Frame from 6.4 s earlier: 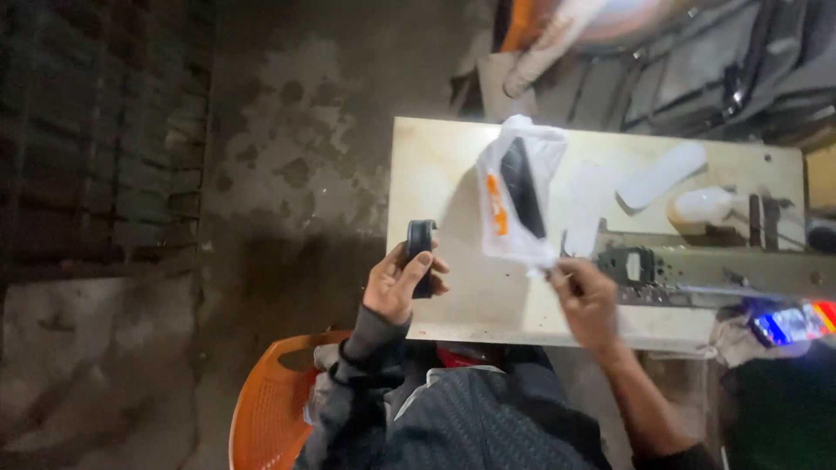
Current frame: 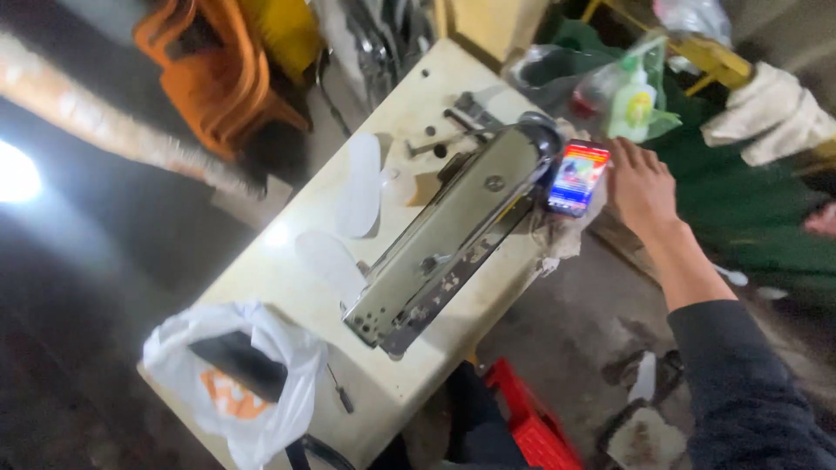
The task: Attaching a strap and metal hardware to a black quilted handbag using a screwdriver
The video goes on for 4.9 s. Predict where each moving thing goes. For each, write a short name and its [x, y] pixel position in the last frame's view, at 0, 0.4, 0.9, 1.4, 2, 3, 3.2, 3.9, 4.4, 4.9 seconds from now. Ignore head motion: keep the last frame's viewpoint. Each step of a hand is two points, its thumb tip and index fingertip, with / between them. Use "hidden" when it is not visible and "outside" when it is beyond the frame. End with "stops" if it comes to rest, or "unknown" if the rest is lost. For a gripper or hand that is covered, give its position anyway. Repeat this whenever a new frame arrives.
white plastic bag with orange logo: [238, 376] [238, 376] [238, 376] [238, 376] [238, 376] [253, 385] [252, 381] [220, 411] [219, 416] [221, 430]
black quilted handbag: [240, 363] [240, 363] [240, 363] [240, 363] [240, 363] [230, 379] [235, 402] [138, 400] [209, 329] [256, 311]
right hand: [606, 174]/[608, 139] [604, 172]/[613, 141] [431, 419]/[435, 385] [361, 468]/[378, 432] [254, 461]/[242, 451] [237, 404]/[233, 358] [251, 424]/[238, 376] [157, 469]/[168, 395] [222, 347]/[248, 299] [265, 328]/[268, 288]

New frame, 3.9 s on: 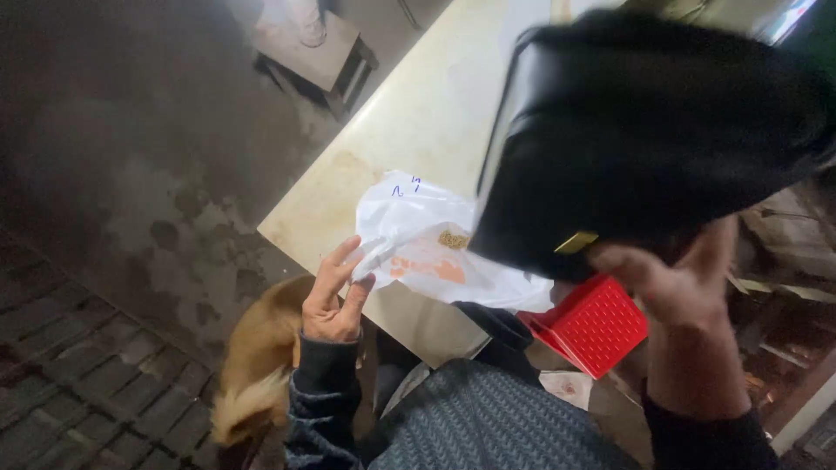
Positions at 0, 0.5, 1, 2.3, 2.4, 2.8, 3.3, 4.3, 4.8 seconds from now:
white plastic bag with orange logo: [431, 248] [428, 255] [445, 265] [456, 260] [457, 259] [447, 262] [453, 264] [450, 267] [454, 260]
black quilted handbag: [640, 144] [465, 137] [464, 134] [470, 140] stops
gold metal chain: [453, 240] [453, 240] [453, 240] [446, 244] [450, 245] [437, 253] [454, 248] [445, 249] [452, 248]
left hand: [369, 279]/[367, 256] [349, 311]/[346, 292] [391, 310]/[389, 300] [408, 284]/[408, 241] [410, 282]/[410, 238] [416, 279]/[415, 236] [415, 282]/[411, 239] [411, 279]/[407, 237] [425, 272]/[423, 233]
right hand: [590, 248]/[643, 148] [465, 166]/[492, 106] [452, 164]/[460, 113] [459, 236]/[468, 239] [456, 235]/[466, 242] [448, 264]/[435, 253] [466, 259]/[460, 244] [457, 271]/[459, 266] [459, 230]/[489, 235]

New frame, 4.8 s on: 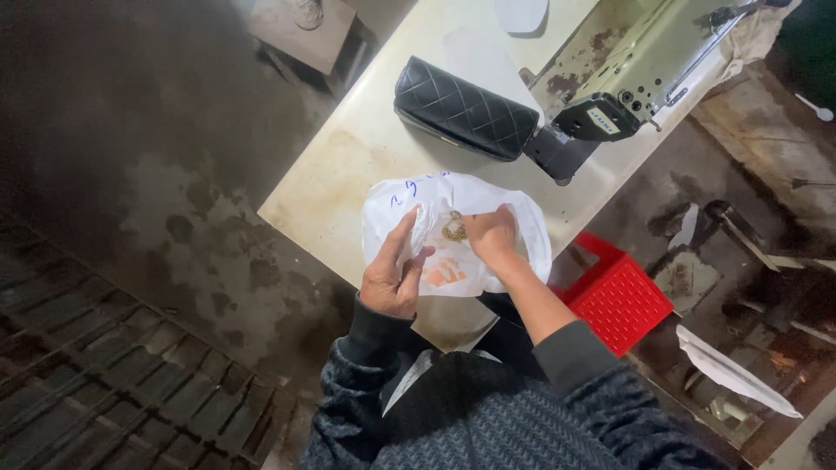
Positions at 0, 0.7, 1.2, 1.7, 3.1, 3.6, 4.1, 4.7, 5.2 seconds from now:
white plastic bag with orange logo: [452, 235] [455, 230] [457, 229] [456, 228] [461, 224] [458, 226] [468, 229] [473, 236] [470, 238]
gold metal chain: [455, 227] [459, 227] [479, 227] [454, 225] [451, 210] [453, 212] [455, 214] [456, 215] [518, 246]
right hand: [460, 207]/[493, 212] [470, 219]/[477, 225] [468, 212]/[476, 223] [448, 208]/[473, 221] [431, 213]/[459, 238] [430, 217]/[442, 210] [442, 223]/[469, 219] [432, 223]/[456, 217] [494, 250]/[499, 241]

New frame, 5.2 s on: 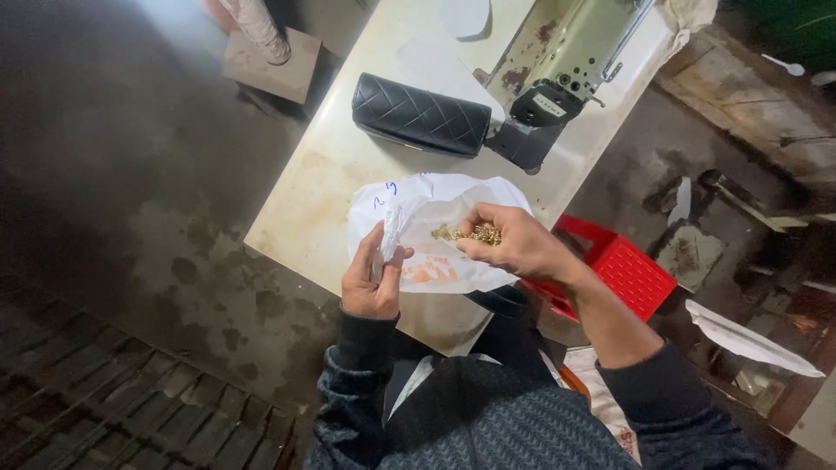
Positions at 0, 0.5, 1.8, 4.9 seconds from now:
gold metal chain: [475, 234] [437, 231] [497, 239] outside
left hand: [398, 252]/[387, 223] [405, 254]/[395, 226] [413, 251]/[376, 224] [659, 281]/[650, 287]
right hand: [460, 243]/[465, 234] [436, 241]/[442, 234] [485, 253]/[482, 245] outside

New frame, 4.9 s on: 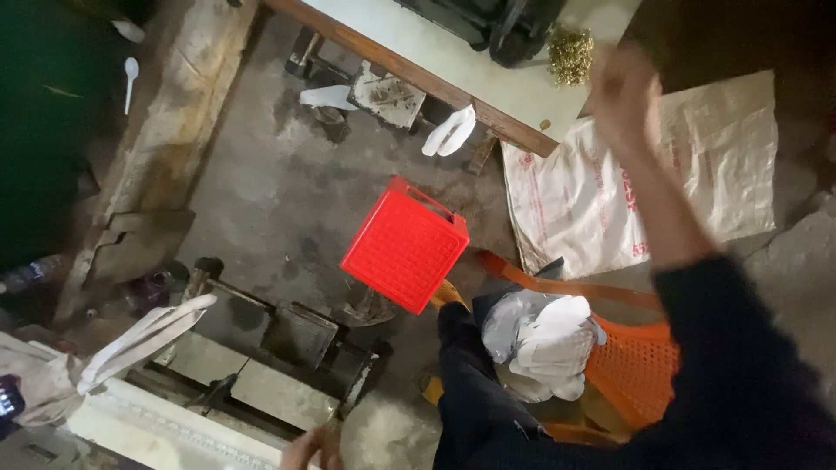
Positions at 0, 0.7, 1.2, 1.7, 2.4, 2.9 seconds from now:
left hand: [339, 423]/[351, 417] [440, 378]/[430, 355] outside outside outside outside
right hand: [594, 95]/[595, 84] [497, 236]/[476, 262] [522, 97]/[525, 106] [424, 385]/[413, 368] outside outside

